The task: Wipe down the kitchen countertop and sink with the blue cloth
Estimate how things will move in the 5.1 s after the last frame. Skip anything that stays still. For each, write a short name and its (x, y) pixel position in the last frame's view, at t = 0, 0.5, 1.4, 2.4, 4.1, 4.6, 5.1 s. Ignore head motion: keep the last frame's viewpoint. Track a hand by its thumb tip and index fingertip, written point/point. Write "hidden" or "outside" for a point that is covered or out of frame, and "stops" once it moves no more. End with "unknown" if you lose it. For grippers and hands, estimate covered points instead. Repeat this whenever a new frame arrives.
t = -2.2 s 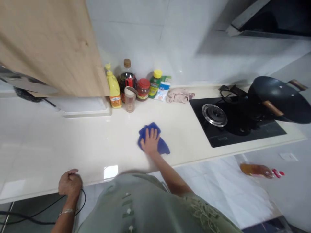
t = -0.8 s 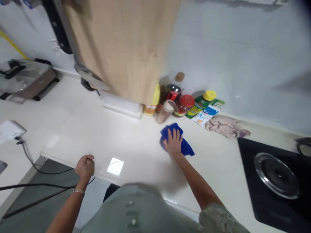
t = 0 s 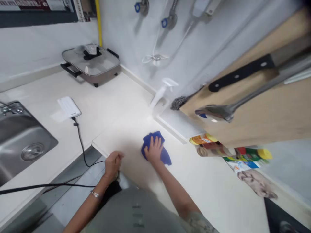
blue cloth: (155, 147) (153, 149) (148, 153) (127, 89) (79, 92) (76, 86) (106, 111)
left hand: (117, 157)/(122, 158) (108, 150)/(114, 151) (109, 148)/(113, 150) (109, 150)/(110, 154) unknown

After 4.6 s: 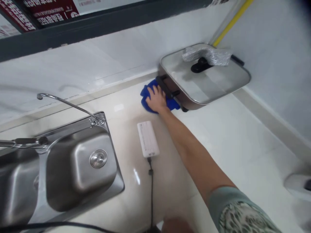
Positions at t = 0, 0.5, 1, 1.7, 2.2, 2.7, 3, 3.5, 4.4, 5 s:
blue cloth: (157, 96) (197, 155) outside outside outside outside outside outside outside outside
right hand: (147, 98)/(148, 89) (185, 157)/(183, 142) outside outside outside outside outside outside outside outside

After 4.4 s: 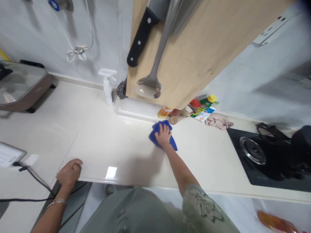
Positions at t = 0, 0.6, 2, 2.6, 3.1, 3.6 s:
blue cloth: (163, 135) (134, 142) (61, 108) (76, 143) (154, 147) (167, 154)
left hand: (74, 165)/(78, 163) (74, 168)/(81, 166) (83, 173)/(89, 174) (76, 171)/(83, 171) (75, 165)/(81, 164) (75, 164)/(81, 162)
right hand: (157, 132)/(161, 125) (127, 145)/(128, 134) (51, 113)/(51, 103) (71, 152)/(62, 144) (148, 148)/(149, 139) (169, 149)/(169, 144)

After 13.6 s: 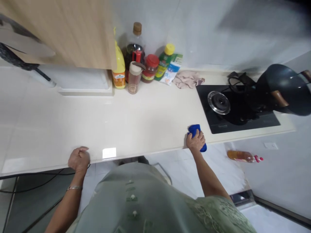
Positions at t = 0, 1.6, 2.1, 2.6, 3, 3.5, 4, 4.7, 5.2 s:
blue cloth: (197, 137) (108, 119) (137, 118) (60, 118) (6, 121) outside (47, 159) (66, 145) (30, 113)
right hand: (190, 134)/(197, 129) (102, 126)/(100, 116) (130, 120)/(134, 111) (54, 126)/(53, 115) outside outside (55, 167)/(38, 167) (69, 156)/(57, 153) (29, 122)/(19, 116)

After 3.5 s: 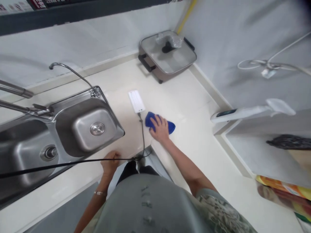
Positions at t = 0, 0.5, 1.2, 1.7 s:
blue cloth: (159, 124) (178, 158) (191, 162) (193, 117)
left hand: (115, 156)/(119, 156) (114, 155)/(119, 153) (133, 153)/(125, 135) (134, 152)/(127, 134)
right hand: (151, 128)/(151, 118) (172, 165)/(169, 155) (183, 169)/(181, 158) (185, 120)/(185, 112)

